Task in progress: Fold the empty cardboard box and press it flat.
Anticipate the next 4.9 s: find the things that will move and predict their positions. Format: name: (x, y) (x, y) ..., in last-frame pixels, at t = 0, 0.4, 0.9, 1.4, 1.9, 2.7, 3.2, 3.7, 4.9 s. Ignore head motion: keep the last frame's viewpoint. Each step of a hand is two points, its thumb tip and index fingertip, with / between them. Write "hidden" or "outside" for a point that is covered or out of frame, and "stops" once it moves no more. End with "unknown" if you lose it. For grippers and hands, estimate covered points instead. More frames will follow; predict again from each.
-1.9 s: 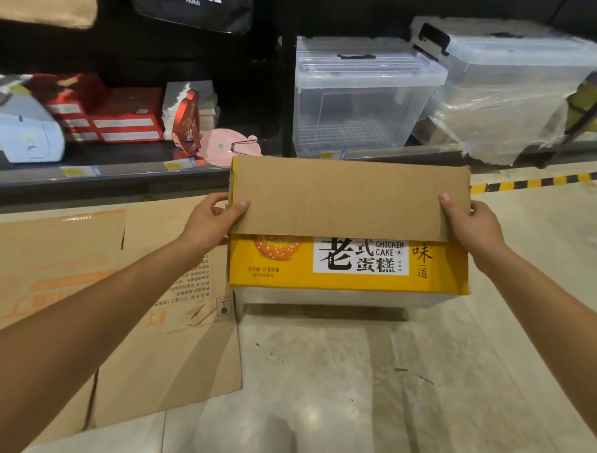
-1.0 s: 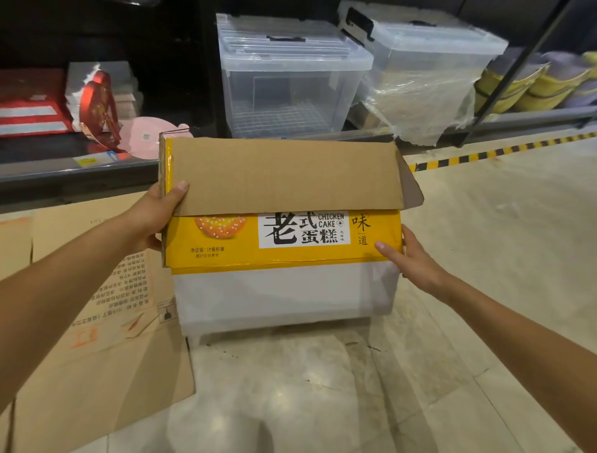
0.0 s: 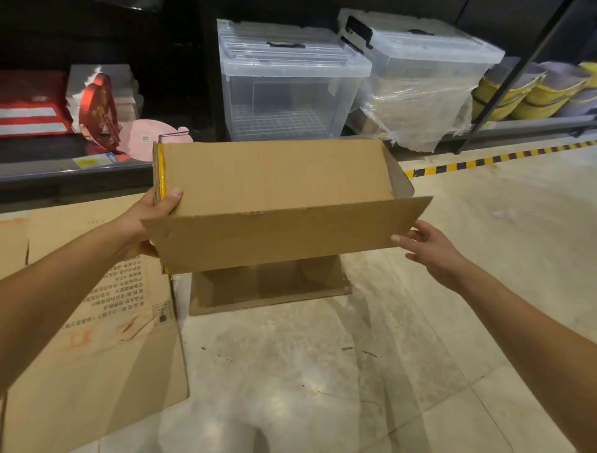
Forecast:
yellow cake cardboard box: (278, 219) (282, 217) (284, 215) (299, 283) (281, 270) (290, 301) (290, 296) (290, 298) (283, 293)
left hand: (182, 186)/(173, 188) (186, 185)/(183, 189) (175, 198)/(178, 195) (160, 179)/(160, 209) (153, 202)/(139, 197) (204, 243)/(199, 218) (203, 251)/(201, 231) (200, 252)/(198, 232) (174, 257)/(179, 231)
right hand: (390, 237)/(395, 220) (383, 218)/(387, 220) (377, 208)/(386, 222) (378, 181)/(397, 192) (335, 197)/(353, 186) (363, 244)/(384, 235) (340, 257)/(357, 225) (276, 330)/(289, 315) (293, 312)/(304, 300)

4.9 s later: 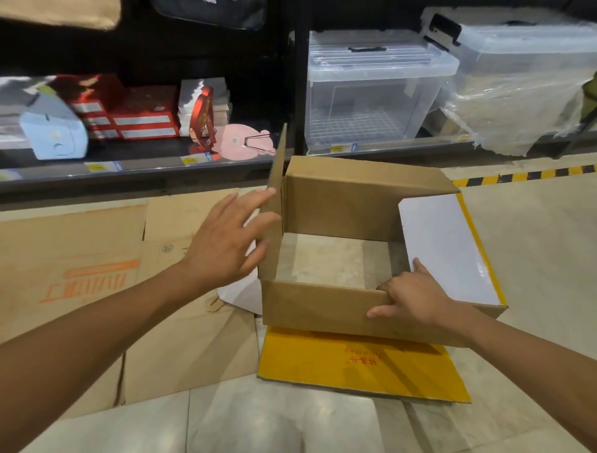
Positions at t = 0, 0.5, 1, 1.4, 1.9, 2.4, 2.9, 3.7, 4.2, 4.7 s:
yellow cake cardboard box: (359, 285) (357, 285) (360, 283) (362, 279) (361, 280) (366, 281) (366, 282) (368, 285) (369, 277) (386, 290)
left hand: (269, 240)/(274, 218) (219, 252)/(213, 233) (291, 258)/(258, 226) (292, 291)/(285, 246) (296, 297)/(287, 253) (296, 298)/(290, 258) (296, 300)/(291, 255) (296, 298)/(270, 232) (291, 299)/(272, 236) (277, 193)/(268, 209)
right hand: (366, 306)/(375, 297) (365, 305)/(375, 296) (366, 304)/(376, 298) (366, 301)/(376, 295) (348, 295)/(352, 282) (373, 261)/(384, 240) (456, 250)/(490, 226) (461, 282)/(482, 249) (468, 298)/(485, 262) (528, 217)/(534, 201)

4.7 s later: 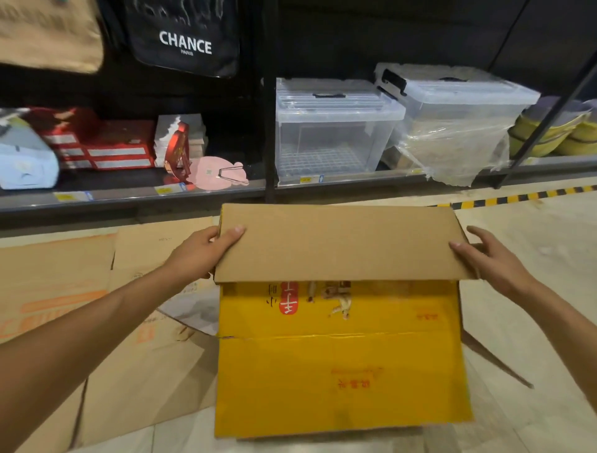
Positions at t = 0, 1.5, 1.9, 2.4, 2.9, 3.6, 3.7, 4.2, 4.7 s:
yellow cake cardboard box: (343, 308) (302, 341) (296, 339) (295, 332) (292, 326) (297, 325) (299, 326) (293, 321) (294, 307)
left hand: (243, 223)/(236, 237) (145, 316)/(162, 317) (172, 342)/(185, 314) (184, 315)/(177, 280) (189, 301)/(182, 282) (178, 367)/(165, 362) (170, 373)/(164, 346) (166, 337)/(166, 327) (173, 297)/(175, 277)
right hand: (453, 241)/(463, 227) (318, 350)/(322, 314) (311, 363)/(306, 324) (307, 359)/(300, 314) (306, 351)/(297, 307) (307, 353)/(300, 306) (308, 352)/(302, 308) (320, 362)/(317, 318) (314, 332)/(322, 298)

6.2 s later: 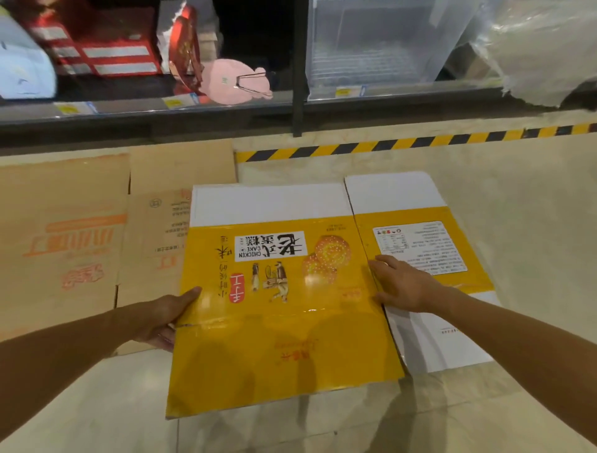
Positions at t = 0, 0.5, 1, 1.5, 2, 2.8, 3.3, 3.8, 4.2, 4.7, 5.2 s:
yellow cake cardboard box: (326, 276) (327, 272) (328, 269) (328, 266) (295, 251) (80, 219) (103, 254) (87, 258) (116, 278) (128, 299) (134, 297)
flattened brown cardboard box with orange print: (89, 248) (89, 248) (89, 248) (89, 248) (89, 248) (89, 248) (89, 248) (89, 248) outside (21, 202) (22, 202)
left hand: (202, 289)/(188, 325) (200, 289)/(188, 306) (222, 285)/(185, 295) (214, 274)/(181, 271) (157, 245)/(122, 244) outside outside outside outside outside (3, 336)/outside
right hand: (374, 298)/(371, 261) (374, 300)/(371, 266) (431, 286)/(469, 263) (433, 288)/(478, 277) (422, 268)/(443, 269) (229, 203)/(271, 197) (217, 243)/(257, 240) (201, 247)/(242, 236) (230, 268)/(272, 260) (252, 257)/(276, 260) (261, 221)/(286, 233)

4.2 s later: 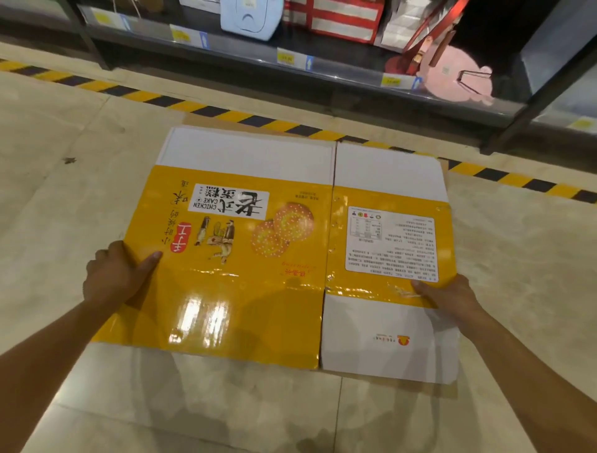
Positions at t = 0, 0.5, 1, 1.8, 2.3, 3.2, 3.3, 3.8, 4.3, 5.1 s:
yellow cake cardboard box: (294, 248) (309, 276) (312, 275) (313, 267) (313, 273) (373, 251) (420, 204) hidden hidden hidden
flattened brown cardboard box with orange print: (219, 124) (254, 151) (256, 151) (286, 150) (278, 150) hidden hidden hidden hidden hidden
left hand: (158, 255)/(121, 259) (190, 266)/(150, 252) (188, 267)/(152, 246) (195, 233)/(158, 228) (198, 235)/(150, 239) (116, 172)/(80, 202) (3, 57)/outside unknown
right hand: (416, 283)/(437, 283) (450, 282)/(464, 291) (475, 246)/(481, 265) (471, 244)/(466, 253) (449, 283)/(471, 287) outside outside unknown

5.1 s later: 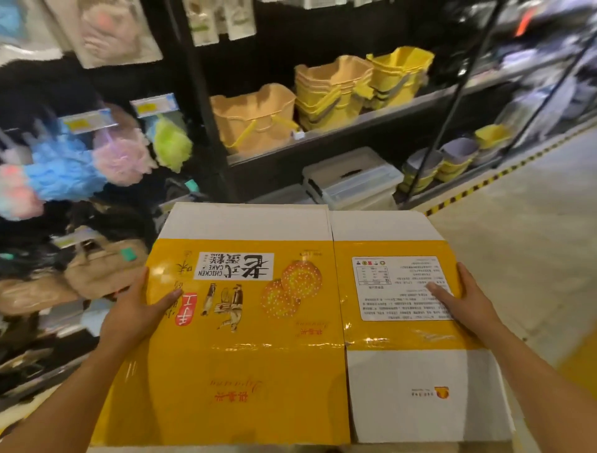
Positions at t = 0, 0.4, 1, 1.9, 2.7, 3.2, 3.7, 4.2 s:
yellow cake cardboard box: (306, 313) (369, 281) (423, 240) (523, 188) (586, 148) outside outside outside
left hand: (182, 290)/(150, 267) (274, 228)/(251, 206) (355, 175)/(341, 156) (453, 139)/(438, 124) (527, 107)/(514, 98) (557, 97)/(553, 85) (581, 82)/(581, 71) outside/(595, 79)
right hand: (431, 280)/(459, 262) (501, 290)/(538, 286) (558, 295)/outside outside outside outside outside outside

